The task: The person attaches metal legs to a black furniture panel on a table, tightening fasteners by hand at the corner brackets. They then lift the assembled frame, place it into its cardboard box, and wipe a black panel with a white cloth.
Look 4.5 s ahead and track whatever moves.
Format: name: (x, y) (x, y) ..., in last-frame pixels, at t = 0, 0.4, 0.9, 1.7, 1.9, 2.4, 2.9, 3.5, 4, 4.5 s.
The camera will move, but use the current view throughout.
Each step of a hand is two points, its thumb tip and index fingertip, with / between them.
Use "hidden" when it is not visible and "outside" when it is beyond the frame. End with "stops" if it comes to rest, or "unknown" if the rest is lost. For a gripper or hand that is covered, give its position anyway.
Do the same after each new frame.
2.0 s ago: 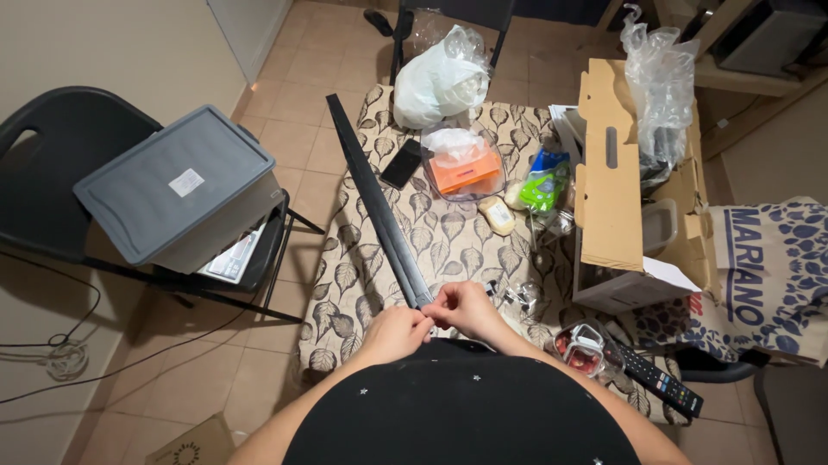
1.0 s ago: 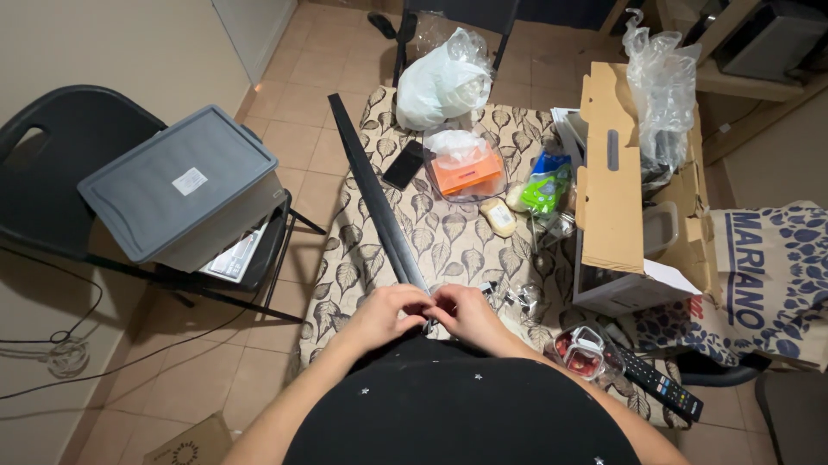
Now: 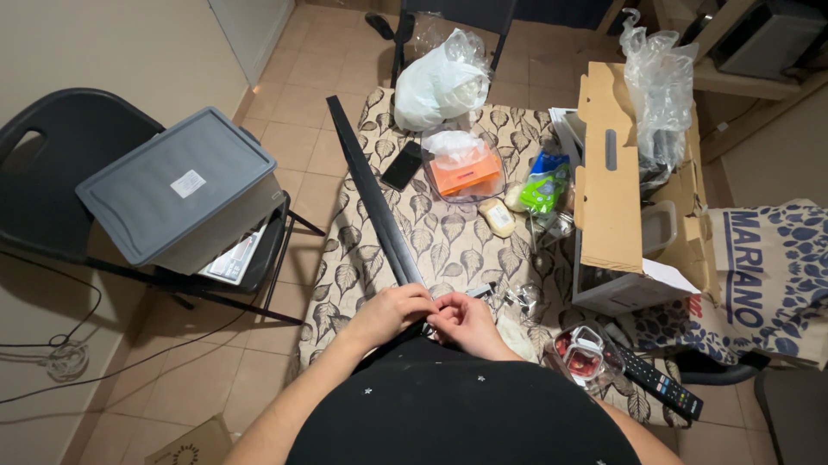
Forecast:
right hand: (433, 322)/(433, 310) (429, 332)/(433, 313) (432, 332)/(436, 310) (440, 298)/(435, 302) (435, 297)/(431, 303) (433, 297)/(436, 285) (442, 294)/(443, 289) (432, 331)/(439, 307) (437, 313)/(434, 318) (431, 312)/(431, 315)

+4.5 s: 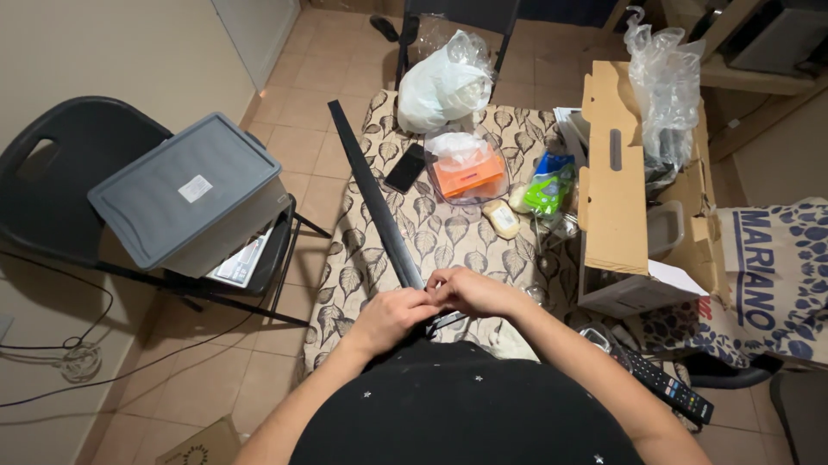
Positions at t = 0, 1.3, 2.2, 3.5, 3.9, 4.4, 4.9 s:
thin black metal crossbar bracket: (449, 319) (449, 319) (449, 319) (449, 319) (449, 319) (449, 319) (422, 329)
left hand: (428, 312)/(435, 311) (441, 331)/(437, 312) (426, 331)/(424, 310) (411, 319)/(410, 320) (420, 342)/(416, 339) (426, 328)/(428, 322) (437, 315)/(435, 314)
right hand: (436, 310)/(436, 313) (442, 337)/(440, 308) (437, 313)/(438, 319) (434, 318)/(423, 320) (437, 325)/(429, 332) (440, 344)/(443, 341) (465, 322)/(459, 323)

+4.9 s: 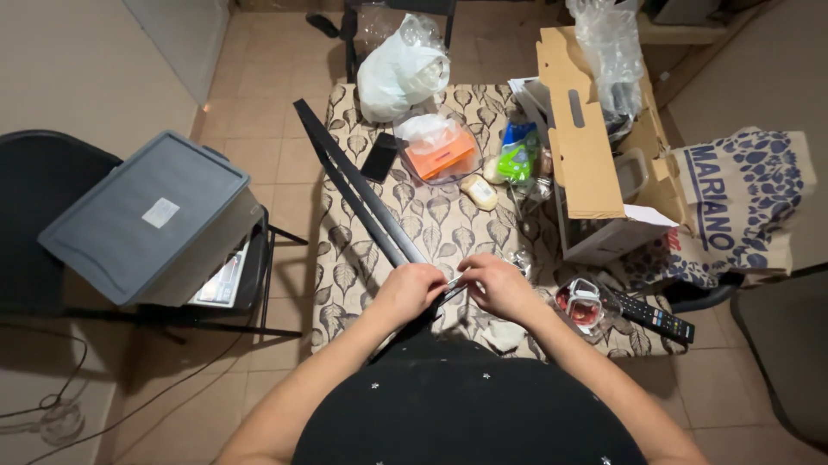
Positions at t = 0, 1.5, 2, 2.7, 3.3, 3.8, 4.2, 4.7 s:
thin black metal crossbar bracket: (454, 285) (488, 265) hidden hidden hidden hidden hidden hidden
left hand: (444, 288)/(441, 288) (422, 306)/(423, 286) (435, 290)/(433, 285) (434, 287)/(428, 282) (421, 294)/(402, 287) (422, 277)/(428, 263) (425, 286)/(418, 284) (433, 309)/(433, 304)
right hand: (473, 287)/(467, 289) (452, 298)/(454, 303) (452, 289)/(454, 287) (439, 277)/(441, 270) (438, 284)/(429, 269) (440, 287)/(440, 277) (436, 290)/(437, 283) (444, 287)/(445, 290)

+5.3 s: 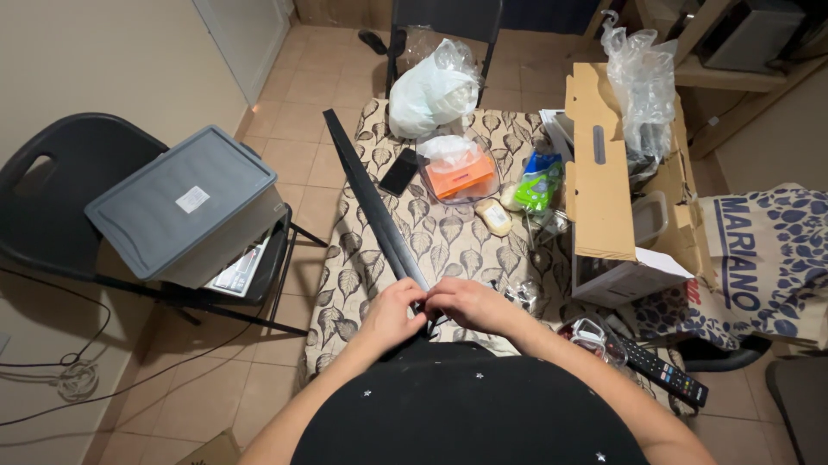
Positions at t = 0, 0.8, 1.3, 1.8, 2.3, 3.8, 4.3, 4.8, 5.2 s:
black panel with corner brackets: (388, 352) (388, 352) (388, 352) (388, 352) (388, 352) (388, 352) (375, 368) (356, 356) (320, 360)
thin black metal crossbar bracket: hidden (452, 308) (454, 308) (455, 305) (466, 303) (466, 303) (466, 303) (445, 319) (441, 325)
left hand: (424, 315)/(425, 307) (430, 304)/(430, 298) (440, 299)/(430, 300) (438, 309)/(432, 302) (428, 305)/(429, 301) (518, 339)/(508, 327) (405, 363)/(404, 356) (358, 353)/(364, 341) (320, 356)/(327, 344)
right hand: (442, 306)/(435, 310) (472, 306)/(462, 300) (477, 306)/(467, 299) (477, 307)/(472, 301) (522, 318)/(520, 311) (530, 327)/(532, 328) (530, 291)/(530, 285) (442, 322)/(459, 303) (447, 324)/(469, 310)

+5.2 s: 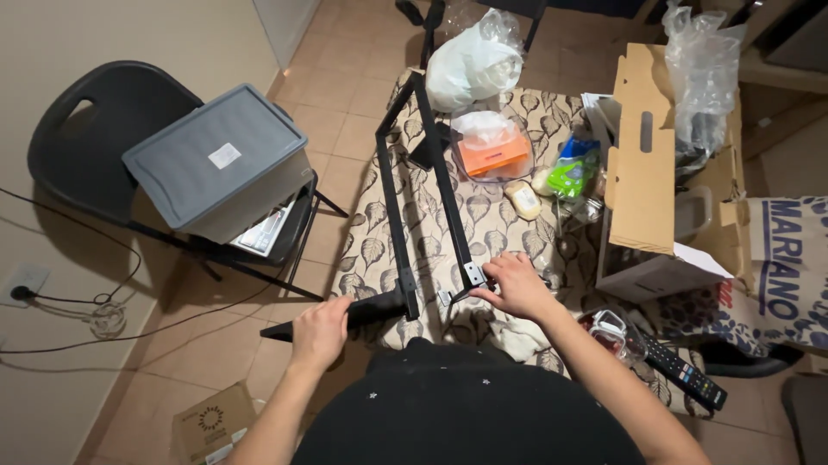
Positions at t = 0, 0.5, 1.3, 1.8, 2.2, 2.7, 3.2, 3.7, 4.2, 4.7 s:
black U-shaped metal frame: (418, 194) (419, 192) (424, 196) (429, 199) (427, 197) (422, 191) (481, 148) (546, 125) (524, 128) (513, 132)
black panel with corner brackets: (344, 316) (349, 318) (307, 310) (343, 297) (356, 292) (331, 284) (349, 274) (414, 249) (413, 249) (410, 241)
thin black metal crossbar bracket: (463, 294) (469, 291) (485, 310) (501, 305) (495, 306) (465, 289) (520, 271) (561, 278) (553, 286) (544, 283)
left hand: (344, 314)/(351, 302) (345, 316)/(355, 304) (298, 318)/(306, 300) (331, 303)/(337, 289) (345, 298)/(350, 283) (317, 286)/(319, 275) (344, 271)/(351, 260) (421, 244)/(425, 234) (412, 240)/(406, 223) (405, 194)/(408, 189)
right hand: (470, 294)/(493, 283) (459, 272)/(475, 263) (470, 265)/(478, 259) (484, 270)/(493, 255) (484, 272)/(493, 252) (463, 259)/(476, 255) (548, 257)/(562, 235) (623, 287)/(629, 277) (633, 298)/(628, 277) (624, 300)/(619, 272)

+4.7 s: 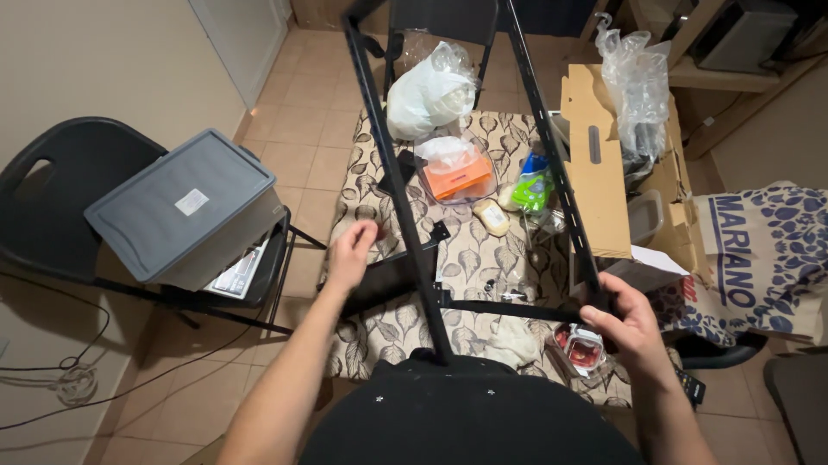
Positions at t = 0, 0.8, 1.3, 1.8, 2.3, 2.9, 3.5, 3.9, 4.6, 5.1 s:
black U-shaped metal frame: (468, 161) (327, 194) (310, 190) (287, 174) (321, 168) (562, 184) (811, 192) (802, 146) (713, 135) (703, 122)
thin black metal crossbar bracket: (507, 307) (495, 293) (513, 239) stops
open cardboard box: (622, 192) (622, 192) (622, 192) (622, 192) (622, 192) (622, 192) (622, 192) (653, 168) (663, 164) (655, 163)
left hand: (372, 230)/(375, 224) (323, 217)/(345, 247) (307, 225)/(332, 250) (297, 219)/(321, 234) (310, 213)/(331, 237) (495, 199)/(497, 235) (655, 229)/(661, 248) (626, 210)/(629, 209) (639, 246)/(635, 236) (637, 267)/(627, 249)
right hand: (588, 315)/(579, 287) (544, 290)/(546, 285) (479, 295)/(483, 287) (482, 312)/(481, 310) (494, 321)/(491, 312) (702, 304)/(632, 247) outside outside (762, 142)/(765, 136) (738, 109)/(741, 105)

